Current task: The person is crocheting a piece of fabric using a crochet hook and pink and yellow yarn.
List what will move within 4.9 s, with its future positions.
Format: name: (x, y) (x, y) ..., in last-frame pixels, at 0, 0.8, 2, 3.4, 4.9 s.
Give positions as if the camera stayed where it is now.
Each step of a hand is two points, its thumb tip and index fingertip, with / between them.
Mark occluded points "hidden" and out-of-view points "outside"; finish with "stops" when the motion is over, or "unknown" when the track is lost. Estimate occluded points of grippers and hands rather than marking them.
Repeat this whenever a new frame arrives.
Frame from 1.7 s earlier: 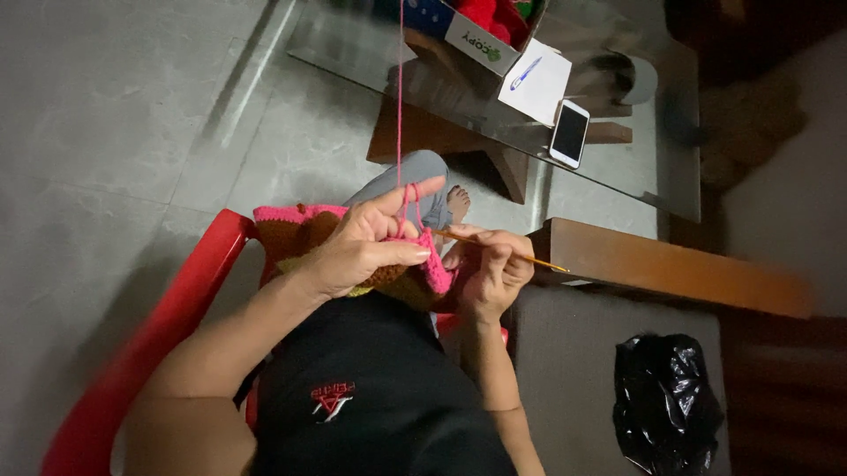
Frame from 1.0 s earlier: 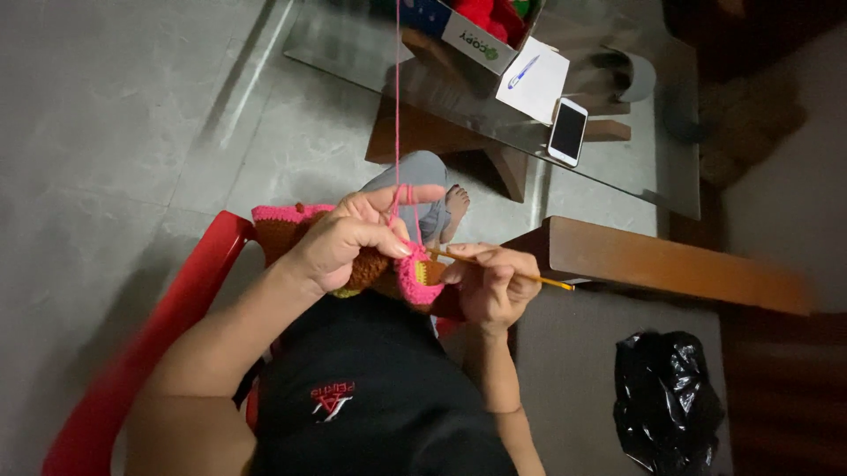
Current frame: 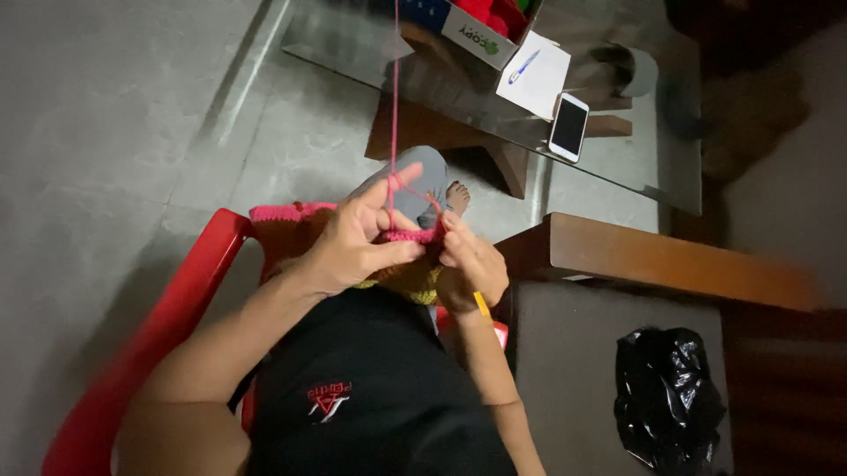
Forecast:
orange crochet hook: (457, 254) (471, 245) (493, 253) (501, 257) (482, 282)
pink, brown and yellow crocheted fabric: (355, 251) (365, 255) (372, 263) (366, 260) (364, 260)
left hand: (423, 258)/(421, 167) (409, 242)/(421, 185) (388, 228)/(403, 232) (412, 245)/(422, 196) (422, 246)/(430, 165)
right hand: (445, 244)/(438, 239) (482, 236)/(469, 245) (505, 242)/(479, 249) (515, 256)/(492, 253) (473, 280)/(454, 252)

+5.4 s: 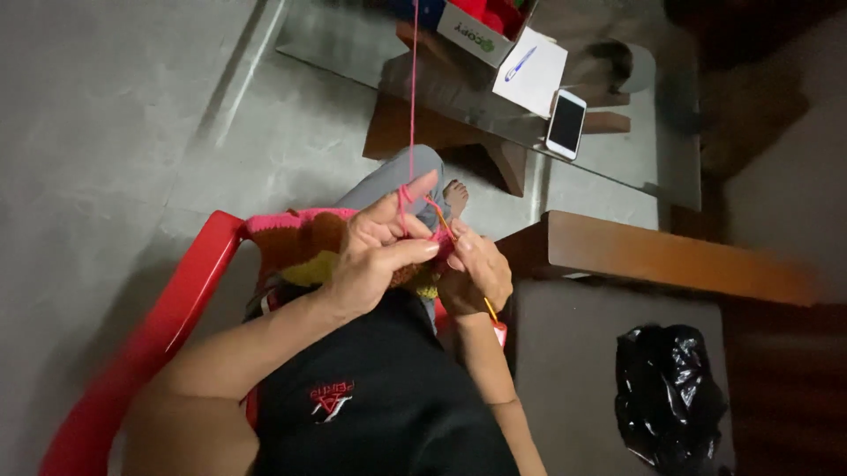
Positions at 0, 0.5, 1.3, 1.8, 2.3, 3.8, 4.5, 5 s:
orange crochet hook: (463, 257) (468, 261) (490, 278) (486, 280) (501, 278) (504, 249) (491, 286) (473, 239)
pink, brown and yellow crocheted fabric: (347, 251) (344, 252) (356, 258) (362, 262) (353, 259) (360, 263) (364, 269) (352, 260)
left hand: (438, 249)/(433, 175) (432, 249)/(422, 165) (418, 243)/(416, 165) (422, 260)/(436, 188) (421, 254)/(427, 174) (431, 249)/(438, 187) (396, 261)/(430, 224) (435, 258)/(432, 181)
right hand: (449, 257)/(453, 239) (456, 254)/(447, 226) (487, 274)/(471, 261) (478, 273)/(459, 272) (504, 269)/(479, 265) (514, 243)/(494, 241) (485, 272)/(472, 286) (482, 231)/(469, 236)

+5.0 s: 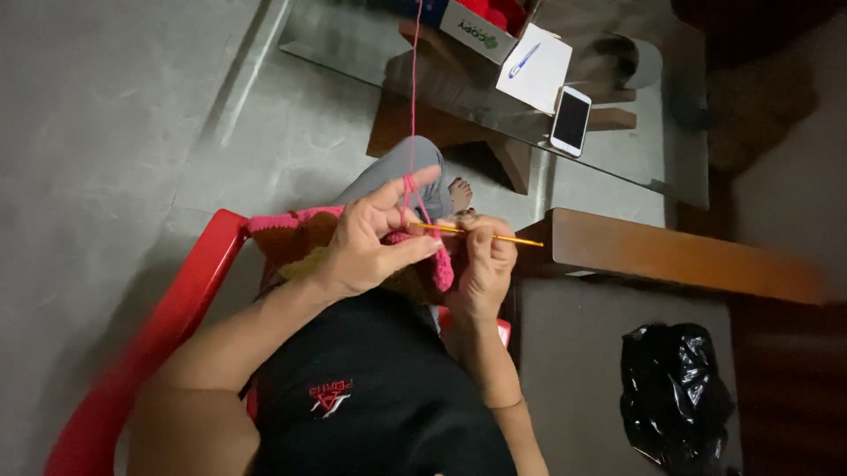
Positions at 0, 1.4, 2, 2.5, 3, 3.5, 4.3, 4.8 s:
orange crochet hook: (476, 234) (485, 266) (488, 246) (479, 230) (498, 228) (487, 233) (477, 255) (492, 227)
pink, brown and yellow crocheted fabric: (355, 255) (360, 257) (354, 255) (374, 262) (365, 255) (363, 256) (363, 255) (368, 261)
left hand: (438, 253)/(435, 176) (417, 232)/(424, 175) (433, 254)/(439, 191) (404, 221)/(413, 219) (430, 277)/(429, 157) (425, 256)/(424, 171) (413, 240)/(413, 178) (413, 257)/(418, 183)
right hand: (486, 226)/(472, 232) (480, 260)/(465, 241) (492, 240)/(473, 233) (489, 216)/(469, 225) (505, 219)/(490, 224) (511, 226)/(493, 220) (504, 236)/(488, 236) (512, 216)/(490, 216)

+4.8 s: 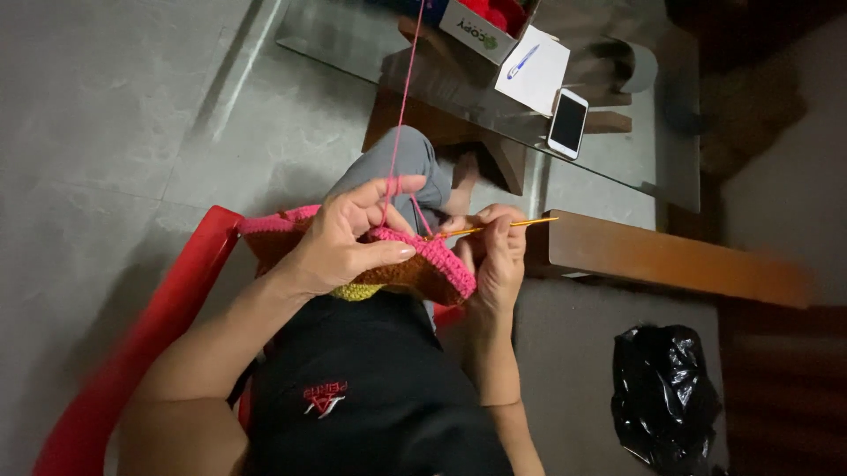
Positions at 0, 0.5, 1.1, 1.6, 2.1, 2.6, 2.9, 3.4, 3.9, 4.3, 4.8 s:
orange crochet hook: (492, 229) (488, 262) (473, 281) (465, 254) (445, 255) (483, 285) (501, 267) (467, 264) (465, 254) (449, 259) (483, 262)
pink, brown and yellow crocheted fabric: (368, 262) (353, 254) (357, 252) (342, 248) (346, 246) (361, 254) (358, 256) (340, 248) (337, 247) (338, 257) (352, 258)
left hand: (415, 259)/(420, 184) (414, 245)/(417, 183) (417, 244)/(417, 192) (431, 256)/(438, 195) (424, 241)/(424, 174) (406, 238)/(414, 206) (404, 245)/(413, 205) (434, 252)/(409, 162) (420, 251)/(402, 150) (421, 252)/(400, 154) (414, 254)/(390, 149)
right hand: (513, 218)/(491, 218) (482, 250)/(465, 243) (459, 283)/(445, 257) (454, 247)/(445, 237) (429, 239)/(433, 233) (467, 263)/(443, 245) (529, 270)/(502, 273) (450, 250)/(450, 240) (460, 250)/(445, 237) (432, 258)/(433, 245) (489, 264)/(467, 243)

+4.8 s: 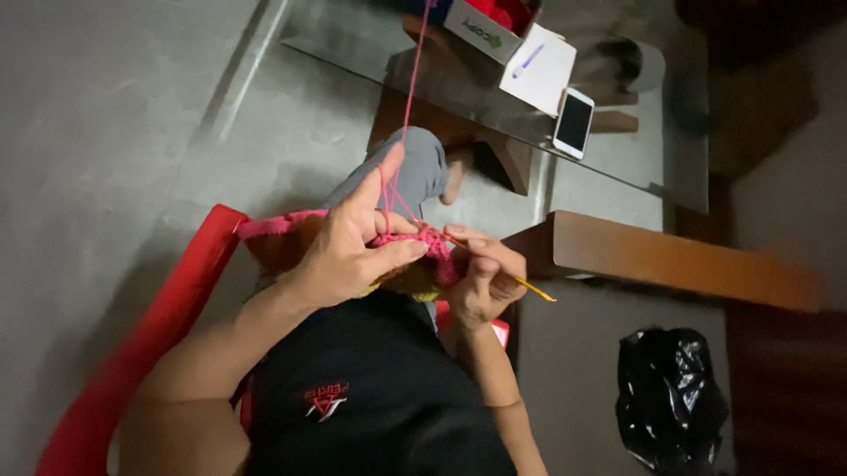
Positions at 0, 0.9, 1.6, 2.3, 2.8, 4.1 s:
orange crochet hook: (488, 262) (460, 267) (501, 288) (506, 265) (496, 262) (490, 256)
pink, brown and yellow crocheted fabric: (357, 257) (339, 255) (376, 273) (388, 263) (383, 263) (362, 253)
pink yarn strand: (409, 103) (416, 105) (402, 97) (425, 74) (432, 93) (414, 102)
left hand: (419, 252)/(397, 148) (424, 264)/(405, 157) (362, 224)/(364, 267) (401, 229)/(408, 136) (413, 241)/(449, 204) (440, 242)/(433, 165)
right hand: (494, 263)/(473, 242) (439, 273)/(440, 256) (489, 289)/(465, 284) (483, 253)/(470, 254) (476, 248)/(462, 250) (482, 252)/(474, 235)

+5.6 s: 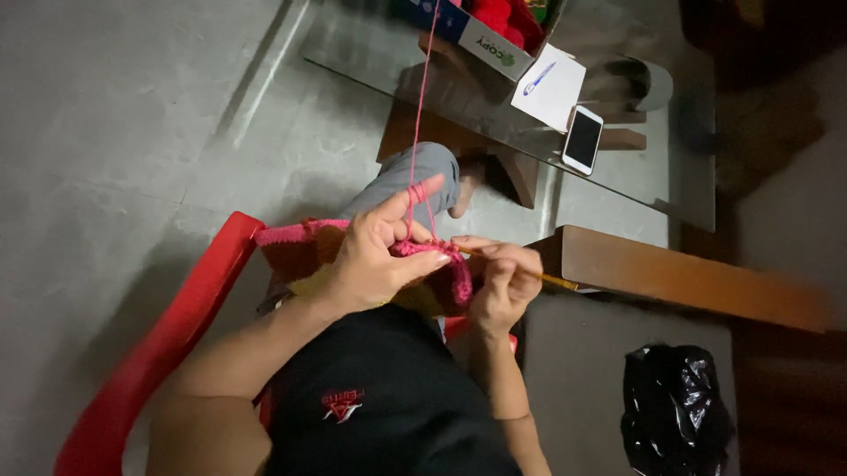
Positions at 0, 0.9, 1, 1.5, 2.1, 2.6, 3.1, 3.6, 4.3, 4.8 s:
orange crochet hook: (510, 267) (511, 259) (514, 257) (522, 257) (524, 266) (528, 278) (531, 284) (520, 273) stops
left hand: (446, 266)/(440, 182) (452, 257)/(444, 217) (450, 256)/(442, 217) (455, 259)/(447, 214) (440, 260)/(438, 223) (438, 263)/(434, 232) (434, 265)/(433, 232) (442, 267)/(441, 230) stops
right hand: (512, 261)/(490, 255) (525, 267)/(498, 251) (532, 259)/(507, 243) (541, 260)/(514, 248) (542, 266)/(518, 257) (547, 285)/(517, 276) (543, 290)/(517, 278) (534, 278)/(507, 264) (545, 276)/(518, 265) (541, 272)/(514, 263)

